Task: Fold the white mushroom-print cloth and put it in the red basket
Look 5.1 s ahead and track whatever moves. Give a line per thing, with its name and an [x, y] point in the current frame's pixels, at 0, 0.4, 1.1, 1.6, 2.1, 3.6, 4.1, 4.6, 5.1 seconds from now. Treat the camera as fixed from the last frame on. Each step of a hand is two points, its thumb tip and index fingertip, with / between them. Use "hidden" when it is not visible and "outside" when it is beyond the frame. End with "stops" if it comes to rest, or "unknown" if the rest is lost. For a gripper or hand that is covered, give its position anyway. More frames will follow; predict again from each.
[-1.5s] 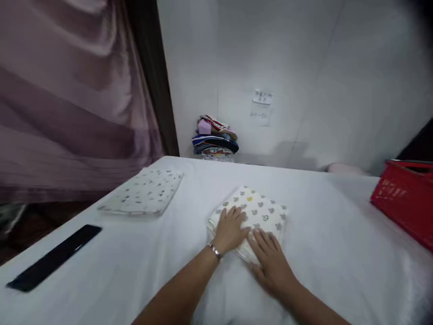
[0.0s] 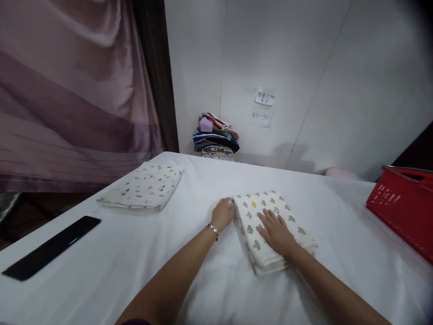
folded white mushroom-print cloth: [270, 227] [268, 225] [271, 223] [271, 220] stops
left hand: [232, 209]/[232, 200] [231, 199]/[236, 195] [244, 208]/[246, 202] [279, 254]/[275, 249] [278, 248]/[274, 255] [279, 252]/[274, 256] [278, 251]/[274, 256] [277, 250]/[273, 257] [277, 247]/[273, 254]

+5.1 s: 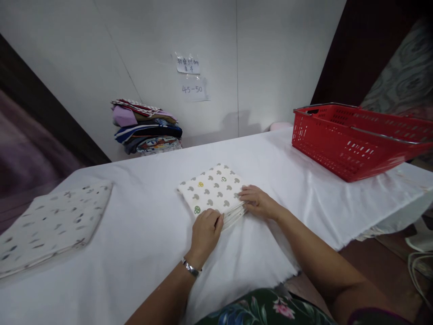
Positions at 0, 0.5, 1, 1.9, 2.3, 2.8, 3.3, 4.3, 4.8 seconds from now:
right hand: [244, 205]/[238, 202] [245, 203]/[241, 205] [247, 204]/[241, 205] [246, 202]/[238, 200] [250, 203]/[244, 204] [248, 199]/[245, 201] [247, 204]/[242, 206] [239, 208]/[238, 209] [253, 203]/[248, 207]

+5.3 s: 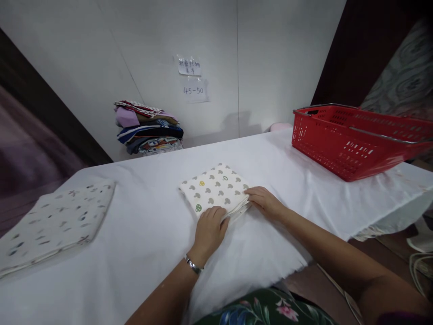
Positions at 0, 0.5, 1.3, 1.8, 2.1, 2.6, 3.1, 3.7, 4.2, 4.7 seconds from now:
left hand: [226, 218]/[227, 214] [221, 217]/[228, 215] [228, 216]/[228, 220] [228, 216]/[228, 220] [230, 216]/[231, 217] [230, 217]/[229, 218] [229, 215]/[229, 217] [232, 221]/[230, 220] [232, 221]/[231, 219] [229, 217]/[227, 203]
right hand: [251, 202]/[248, 203] [251, 201]/[248, 204] [250, 202]/[247, 205] [250, 201]/[242, 199] [250, 201]/[244, 201] [252, 205]/[244, 204] [252, 200]/[243, 200] [251, 202]/[243, 203] [237, 216]/[231, 203] [244, 187]/[242, 182]

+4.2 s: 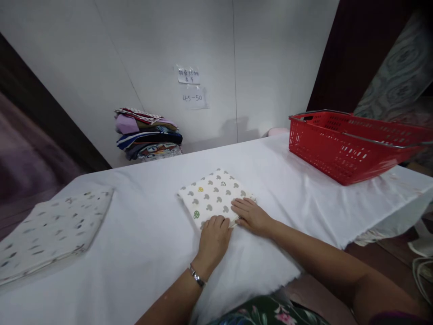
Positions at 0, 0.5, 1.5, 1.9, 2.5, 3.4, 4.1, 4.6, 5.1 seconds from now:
left hand: [230, 227]/[229, 225] [227, 223]/[225, 209] [208, 214]/[209, 204] [189, 207]/[182, 208] [194, 206]/[194, 210] [197, 199]/[200, 202] [196, 206]/[196, 210] [206, 205]/[201, 196] [205, 193]/[197, 185]
right hand: [235, 221]/[230, 208] [242, 192]/[240, 187] [239, 186]/[241, 188] [237, 184]/[240, 189] [237, 183]/[242, 193] [237, 184]/[243, 194] [238, 185]/[245, 193] [240, 185]/[237, 185] [227, 199]/[226, 187]

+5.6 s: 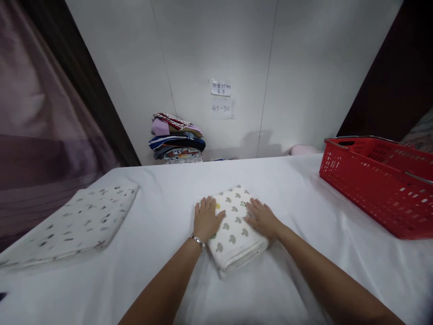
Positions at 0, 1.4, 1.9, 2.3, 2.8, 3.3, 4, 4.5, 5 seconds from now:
folded white mushroom-print cloth: [235, 224] [220, 220] [216, 214] stops
left hand: [223, 212]/[215, 200] [199, 212]/[192, 208] [199, 198]/[198, 189] [206, 220]/[206, 215] [212, 248]/[214, 238] [213, 243]/[215, 238] [213, 244]/[214, 238] [208, 245]/[213, 236] [210, 248]/[215, 238]
right hand: [246, 220]/[246, 206] [235, 197]/[236, 188] [237, 206]/[243, 200] [238, 206]/[245, 200] [250, 204]/[249, 200] [252, 213]/[250, 205] [237, 233]/[230, 225] [225, 234]/[219, 230] [225, 235]/[219, 232]

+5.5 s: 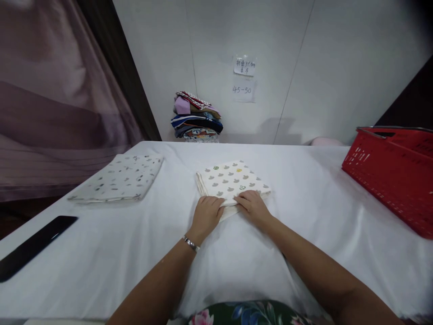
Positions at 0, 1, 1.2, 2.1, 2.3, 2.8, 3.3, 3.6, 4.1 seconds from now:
left hand: [223, 207]/[225, 202] [221, 204]/[223, 200] [221, 205]/[223, 200] [221, 209]/[225, 205] [221, 210]/[226, 206] [220, 212]/[226, 208] [225, 196]/[227, 193] [224, 203]/[224, 193] [197, 187]/[200, 188]
right hand: [238, 204]/[233, 199] [237, 207]/[232, 204] [234, 206]/[231, 205] [239, 212]/[235, 209] [241, 214]/[234, 211] [260, 188]/[257, 180] [243, 182]/[241, 173] [239, 187]/[239, 179] [223, 186]/[220, 179]

